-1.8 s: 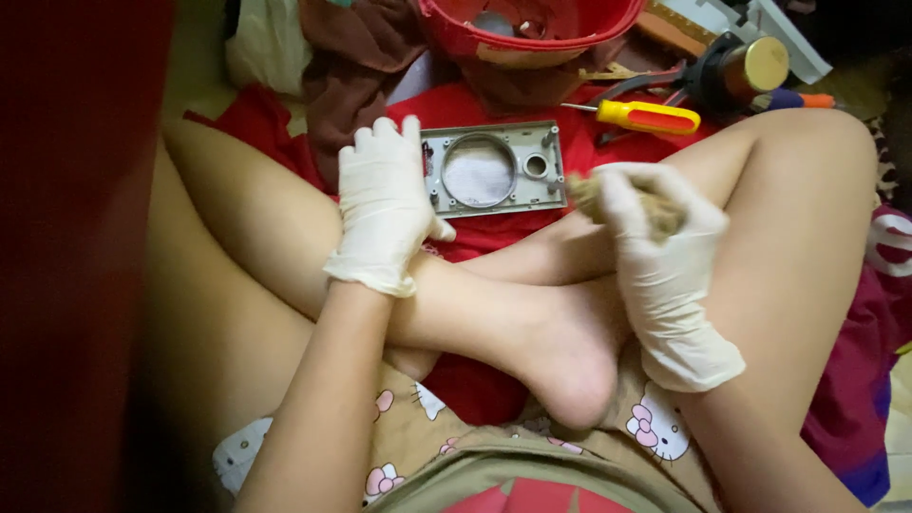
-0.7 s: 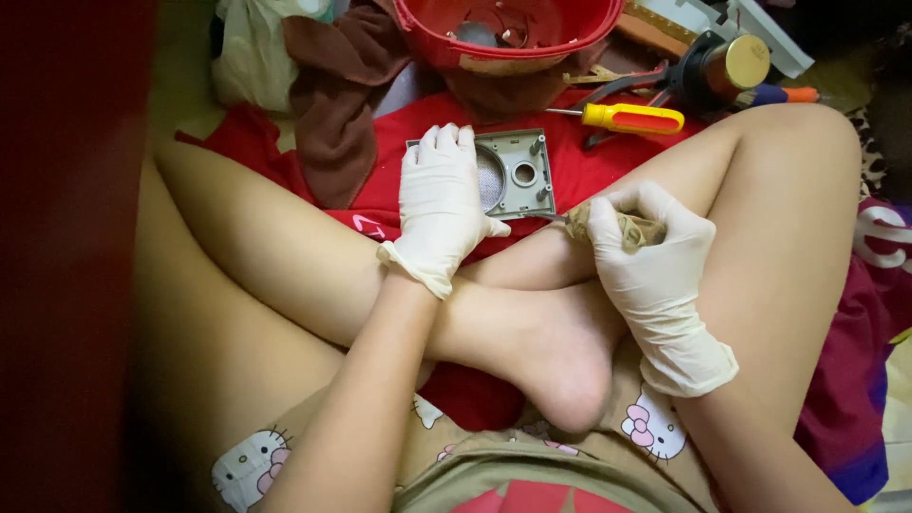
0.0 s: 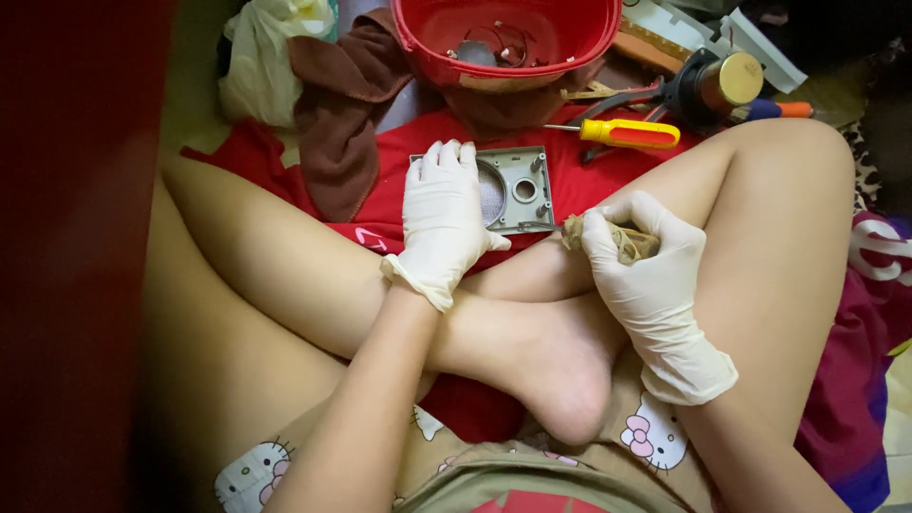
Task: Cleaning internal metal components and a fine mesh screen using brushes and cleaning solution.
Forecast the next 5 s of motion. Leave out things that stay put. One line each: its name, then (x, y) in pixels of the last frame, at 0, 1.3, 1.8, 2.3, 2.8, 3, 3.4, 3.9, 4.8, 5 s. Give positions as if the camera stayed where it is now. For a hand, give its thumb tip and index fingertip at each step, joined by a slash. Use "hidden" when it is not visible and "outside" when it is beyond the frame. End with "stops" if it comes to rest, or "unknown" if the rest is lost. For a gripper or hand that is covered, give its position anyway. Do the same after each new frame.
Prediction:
screwdriver with tan wrapped handle: (596, 235) (605, 241) (597, 245) (593, 240) (591, 243) (614, 234) (595, 237) (584, 263) (578, 264) (573, 270)
right hand: (591, 220)/(588, 222) (600, 226)/(599, 229) (595, 229)/(598, 231) (588, 225)/(594, 226) (593, 225)/(599, 227) (617, 217)/(616, 220) (592, 219)/(596, 220) (559, 253)/(577, 240) (555, 275)/(575, 244) (552, 283)/(565, 245)

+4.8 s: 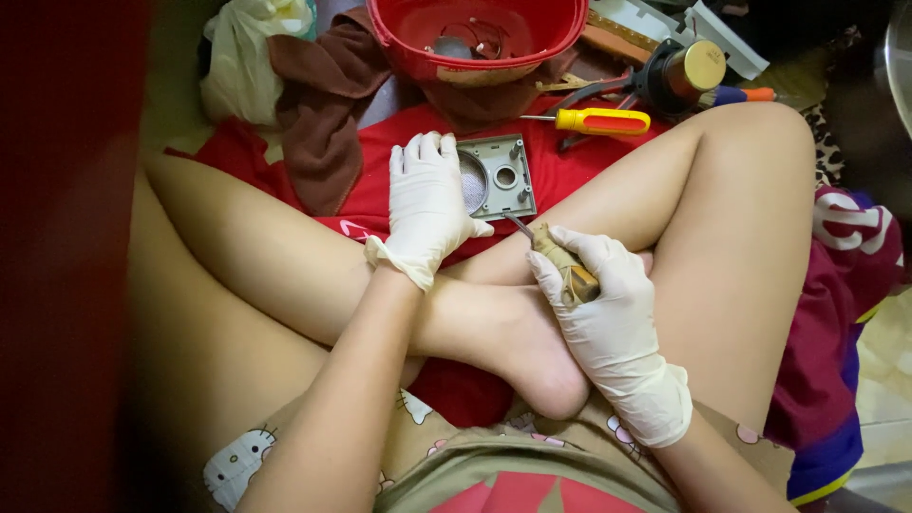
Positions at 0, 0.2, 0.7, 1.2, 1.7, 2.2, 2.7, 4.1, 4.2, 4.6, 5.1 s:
gray speaker faceplate with round holes: (465, 180) (465, 179) (449, 162) (435, 161) (435, 163) (433, 164) (433, 161) (433, 161) (434, 162) (431, 168) (427, 175)
rectangular metal mesh screen: (472, 184) (472, 183) (453, 170) (441, 171) (441, 173) (440, 174) (439, 170) hidden hidden (426, 175) (424, 181)
screwdriver with tan wrapped handle: (551, 252) (548, 259) (544, 220) (525, 217) (526, 221) (524, 218) (525, 215) (532, 216) stops
left hand: (488, 234)/(445, 135) (487, 234)/(444, 136) (472, 213)/(415, 120) (465, 210)/(405, 122) (463, 210)/(406, 124) (459, 212)/(404, 124) (458, 210)/(404, 124) (490, 197)/(446, 118) (492, 198)/(447, 120) (458, 221)/(370, 148) (430, 244)/(340, 139)
right hand: (530, 264)/(549, 233) (528, 272)/(539, 234) (531, 247)/(540, 201) (522, 234)/(523, 203) (516, 229)/(519, 206) (516, 226)/(521, 204) (515, 223)/(518, 201) (525, 228)/(530, 203) stops

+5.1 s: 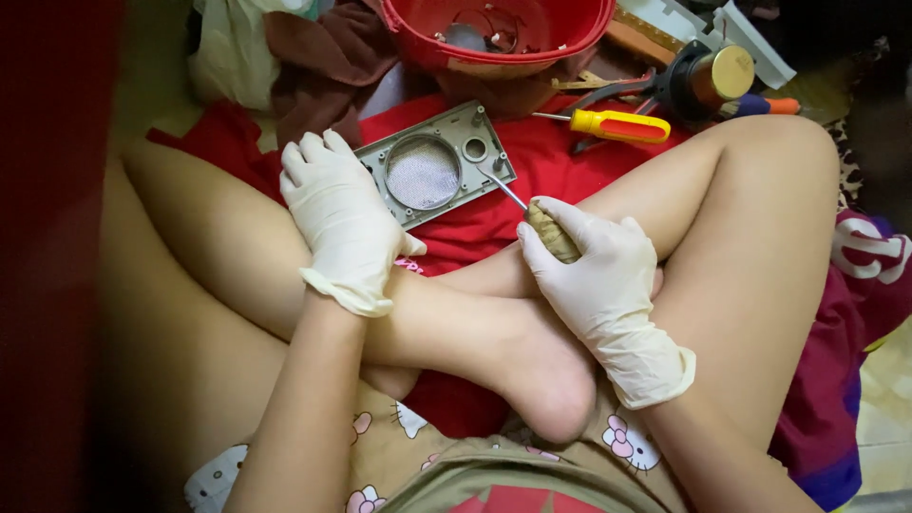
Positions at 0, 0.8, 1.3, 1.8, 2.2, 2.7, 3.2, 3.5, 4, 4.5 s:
gray speaker faceplate with round holes: (426, 168) (437, 159) (455, 167) (460, 162) (458, 163) (460, 164) (463, 160) (455, 162) stops
rectangular metal mesh screen: (422, 174) (437, 162) (454, 172) stops
screwdriver with tan wrapped handle: (539, 221) (504, 181) (513, 190) (524, 161) (512, 158) (501, 174) (495, 193) (494, 191) (516, 187) (510, 179)
left hand: (425, 240)/(335, 124) (413, 231)/(376, 105) (411, 220)/(408, 108) (408, 211)/(415, 100) (405, 211)/(416, 99) (426, 217)/(416, 121) (438, 227)/(416, 130) (434, 227)/(412, 133) (427, 226)/(408, 132) (430, 233)/(420, 139)
right hand: (526, 233)/(535, 206) (495, 204)/(502, 158) (505, 204)/(513, 170) (511, 173)/(522, 139) (505, 175)/(513, 134) (489, 190)/(502, 157) (484, 204)/(500, 181) (476, 196)/(494, 182) (505, 197)/(522, 178) (494, 195)/(510, 179)

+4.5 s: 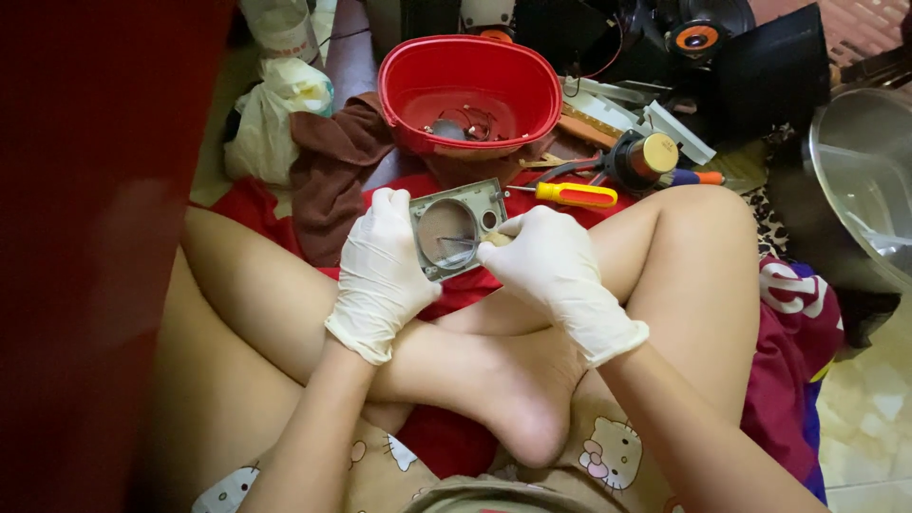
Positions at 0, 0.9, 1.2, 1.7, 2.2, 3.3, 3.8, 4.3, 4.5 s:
gray speaker faceplate with round holes: (447, 229) (448, 148) (362, 119) (370, 120) (351, 117) (399, 118) (480, 249) (460, 268) (460, 268)
rectangular metal mesh screen: (446, 232) (454, 212) (454, 212) (454, 212) (454, 212) (510, 200) (659, 97) (507, 196) (495, 206)
screwdriver with tan wrapped handle: (492, 239) (606, 207) (593, 164) (583, 163) (586, 162) (590, 171) stops
left hand: (427, 287)/(418, 209) (448, 222)/(426, 200) (341, 149)/(414, 161) (347, 149)/(406, 151) (327, 146)/(390, 156) (412, 179)/(418, 177) (479, 302)/(446, 224) (444, 193)/(429, 177) (448, 202)/(443, 217)
right hand: (479, 252)/(492, 241) (584, 223)/(607, 197) (596, 191)/(596, 151) (594, 183)/(586, 157) (596, 181)/(593, 148) (573, 196)/(586, 209) (690, 157)/(669, 184) (578, 191)/(586, 212) (561, 198)/(572, 217)

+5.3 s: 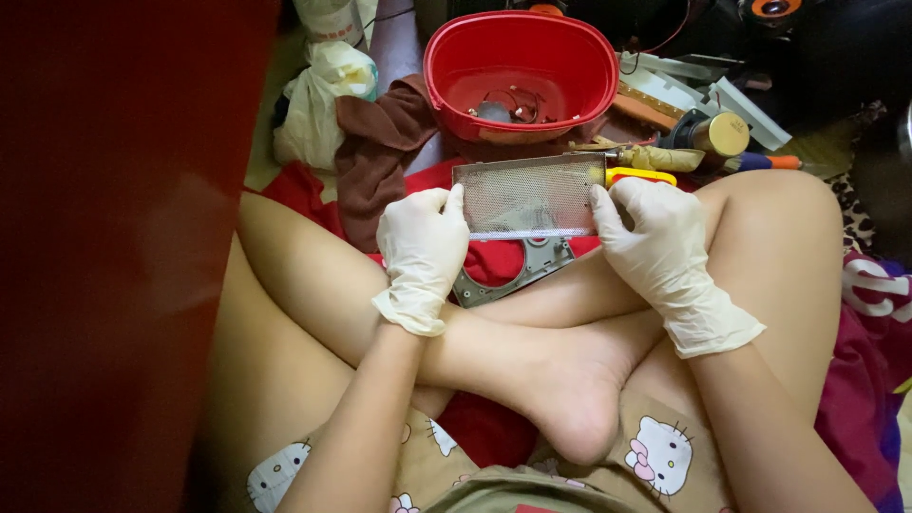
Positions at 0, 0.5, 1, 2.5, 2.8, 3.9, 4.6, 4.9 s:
gray speaker faceplate with round holes: (504, 261) (504, 261) (504, 261) (504, 261) (504, 261) (504, 261) (495, 247) (491, 245)
rectangular metal mesh screen: (530, 198) (536, 192) (535, 196) (567, 170) (577, 162) (515, 139) (474, 104) (460, 104)
left hand: (457, 190)/(455, 219) (478, 193)/(463, 213) (468, 192)/(461, 210) (466, 180)/(445, 120) (515, 211)/(515, 120) (486, 164)/(479, 159) (454, 147)/(433, 138) (444, 145)/(425, 138)
right hand: (594, 188)/(610, 215) (595, 187)/(610, 209) (598, 185)/(612, 209) (640, 151)/(634, 178) (652, 153)/(637, 181) (652, 130)/(643, 128) (530, 213)/(540, 198) (526, 215)/(526, 173)

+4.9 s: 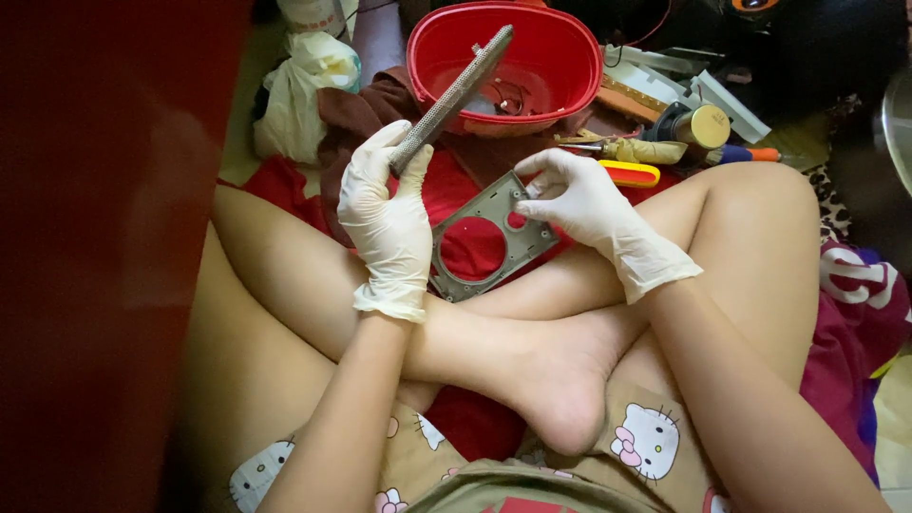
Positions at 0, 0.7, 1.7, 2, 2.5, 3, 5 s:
gray speaker faceplate with round holes: (483, 242) (606, 146) (601, 157) stops
rectangular metal mesh screen: (452, 100) (409, 110) (470, 131) (459, 137) (463, 138) (464, 137) (453, 214)
white and teal toothbrush: hidden hidden (898, 173) (877, 174) outside outside (482, 191)
left hand: (436, 143)/(417, 135) (383, 145)/(389, 138) (424, 142)/(440, 142) (428, 136)/(422, 134) (420, 149)/(433, 144) (420, 146)/(433, 141) (378, 167)/(386, 170)
right hand: (518, 213)/(518, 171) (665, 115)/(670, 99) outside outside outside outside (493, 171)/(500, 173)

